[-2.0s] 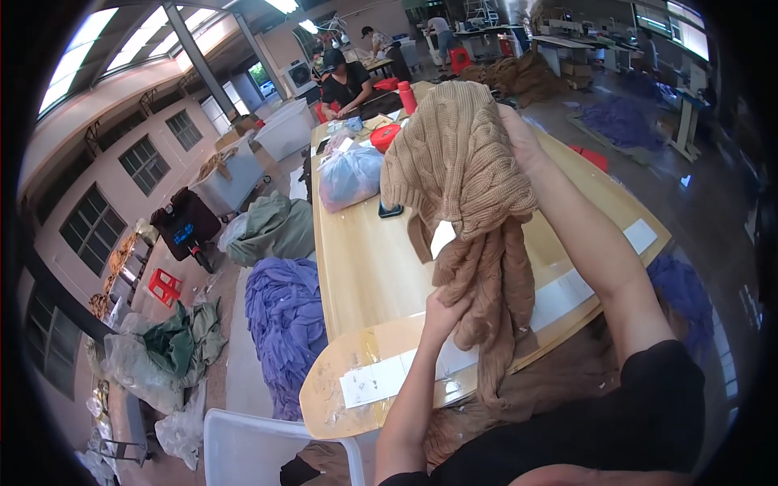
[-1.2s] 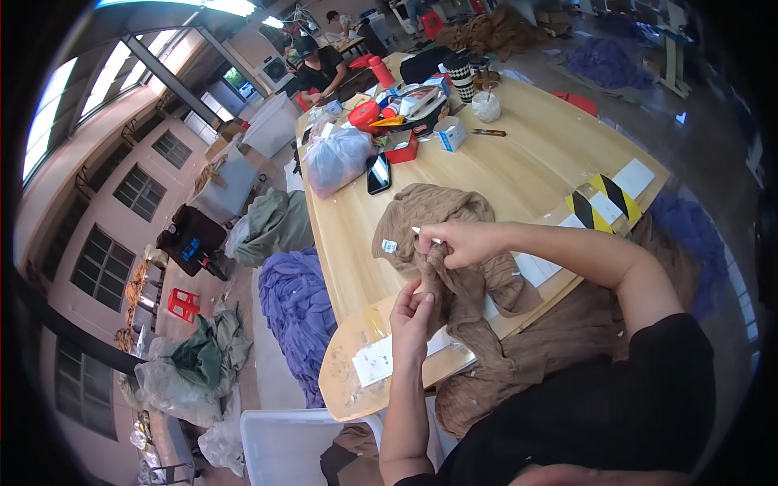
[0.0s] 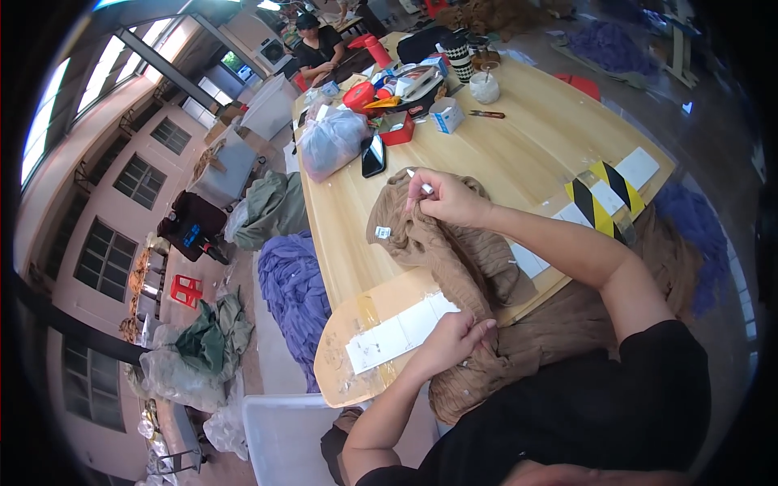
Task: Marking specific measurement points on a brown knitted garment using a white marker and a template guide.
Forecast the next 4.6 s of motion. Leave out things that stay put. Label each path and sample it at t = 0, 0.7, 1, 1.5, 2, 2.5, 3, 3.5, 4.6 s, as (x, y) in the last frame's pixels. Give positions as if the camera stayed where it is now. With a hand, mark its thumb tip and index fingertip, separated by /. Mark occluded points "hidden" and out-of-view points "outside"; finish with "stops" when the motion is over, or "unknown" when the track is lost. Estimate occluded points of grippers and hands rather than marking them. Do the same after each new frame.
brown cable-knit sweater: (450, 249) (371, 196) (394, 235) (394, 238) (410, 206) (431, 197) (410, 236) (434, 260) (436, 239)
white marker: (421, 182) (514, 152) (545, 143) (463, 169) (561, 93) (559, 160) (568, 160) (583, 207) (561, 207)
left hand: (485, 318)/(480, 329) (203, 206)/(212, 185) (326, 302)/(331, 305) (332, 304)/(337, 307) (392, 198)/(400, 197) (317, 239)/(327, 235) (323, 294)/(325, 300) (369, 344)/(370, 345) (378, 342)/(376, 342)
right hand: (417, 208)/(414, 200) (526, 86)/(519, 82) (546, 167)/(540, 165) (463, 190)/(461, 180) (558, 90)/(563, 90) (552, 176)/(554, 170) (565, 162)/(564, 157) (576, 216)/(578, 214) (567, 220)/(567, 215)

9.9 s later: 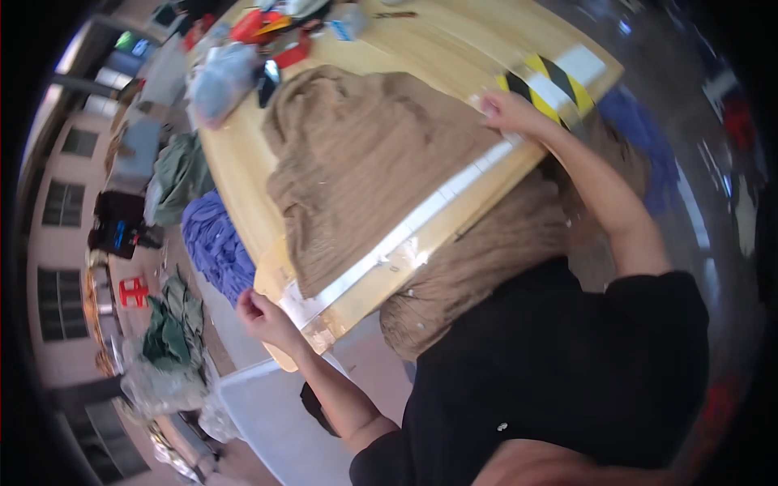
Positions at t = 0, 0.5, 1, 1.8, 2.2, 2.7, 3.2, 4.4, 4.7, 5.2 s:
brown cable-knit sweater: (362, 164) (393, 165) (372, 147) (360, 164) (363, 164) (364, 164) (365, 163) (369, 163) (372, 170) (384, 158)
white marker: (483, 107) (484, 116) (473, 107) (490, 109) (493, 109) (497, 109) (500, 107) (495, 105) (499, 116) (512, 103)
left hand: (260, 288)/(261, 285) (505, 173)/(506, 154) (496, 169)/(502, 142) (511, 169)/(509, 145) (521, 169)/(512, 145) (529, 174)/(513, 146) (532, 174)/(515, 145) (528, 179)/(513, 145) (526, 179)/(517, 152) (525, 179)/(526, 150)
right hand: (485, 127)/(487, 115) (490, 134)/(488, 123) (483, 123)/(480, 112) (493, 129)/(493, 117) (497, 129)/(496, 118) (496, 127)/(495, 117) (498, 126)/(497, 114) (496, 126)/(495, 114) (500, 132)/(498, 121) (508, 108)/(498, 106)

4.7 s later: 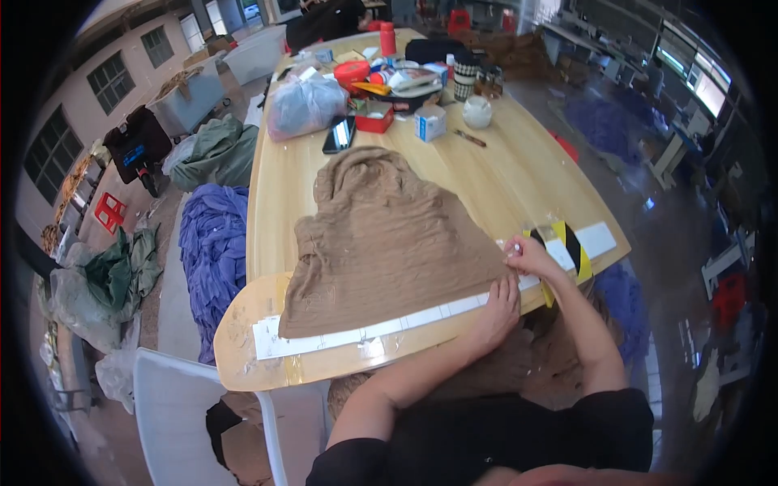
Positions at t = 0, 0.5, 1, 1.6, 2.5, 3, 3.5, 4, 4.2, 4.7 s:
brown cable-knit sweater: (387, 249) (384, 247) (380, 246) (383, 250) (396, 259) (400, 253) (405, 249) (401, 247) (345, 257) (210, 442)
white marker: (513, 248) (529, 241) (521, 265) (484, 275) (404, 290) (353, 304) (322, 313) (498, 266) (489, 308) (442, 395)
left hand: (513, 309)/(515, 284) (513, 309)/(524, 285) (514, 311)/(524, 288) (510, 308)/(521, 290) (531, 301)/(531, 280) (533, 301)/(529, 278) (532, 300)/(529, 274) (367, 216)/(346, 192) (254, 198)/(259, 190) (218, 441)/(192, 427)
right hand: (508, 262)/(510, 251) (524, 244)/(516, 239) (518, 272)/(516, 268) (478, 280)/(481, 276) (400, 301)/(402, 297) (353, 315)/(353, 311) (321, 317)/(322, 315) (492, 266)/(488, 265) (479, 315)/(466, 305) (462, 417)/(449, 413)

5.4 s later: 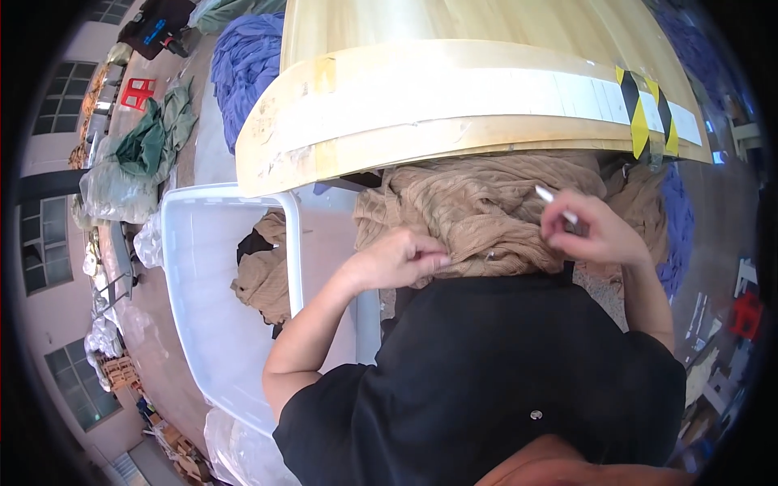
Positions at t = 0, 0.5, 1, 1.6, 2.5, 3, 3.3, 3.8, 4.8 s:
brown cable-knit sweater: (468, 221) (454, 237) (471, 244) (478, 241) (463, 216) (461, 211) (466, 207) (470, 213) (482, 229)
white marker: (553, 202) (489, 194) (484, 173) (482, 168) (496, 147) (496, 145) (498, 142) (499, 144) (494, 135)
left hand: (443, 261)/(441, 256) (409, 211)/(406, 201) (443, 201)/(446, 182) (445, 212)/(456, 201) unknown
right hand: (559, 240)/(554, 230) (497, 224)/(487, 211) (471, 207)/(466, 190) (494, 201)/(484, 187) (491, 179)/(489, 168) (490, 175)/(489, 165) (490, 171)/(488, 161) (490, 171)/(489, 162) (480, 165)/(485, 155)

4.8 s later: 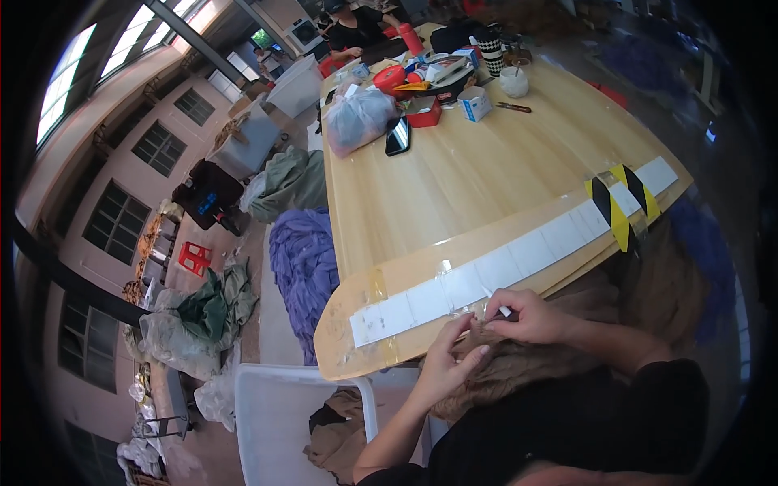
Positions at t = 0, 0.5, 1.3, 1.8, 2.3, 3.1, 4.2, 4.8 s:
brown cable-knit sweater: (504, 368) (472, 353) (486, 329) (484, 327) (506, 321) (520, 283) (514, 294) (494, 313)
white marker: (496, 303) (582, 268) (619, 196) (608, 200) (587, 211) (606, 202) (582, 219) (549, 234)
left hand: (478, 338)/(472, 321) (344, 349)/(348, 352) (369, 326)/(371, 327) (369, 320)/(370, 322) (386, 306)/(382, 295) (599, 262)/(593, 233) (596, 266)/(587, 234) (597, 266)/(593, 238)
right hand: (492, 327)/(494, 318) (586, 300)/(585, 288) (611, 197)/(609, 195) (597, 202)/(597, 201) (583, 221)/(583, 214) (603, 204)/(598, 202) (583, 225)/(579, 222) (548, 236)/(549, 233)

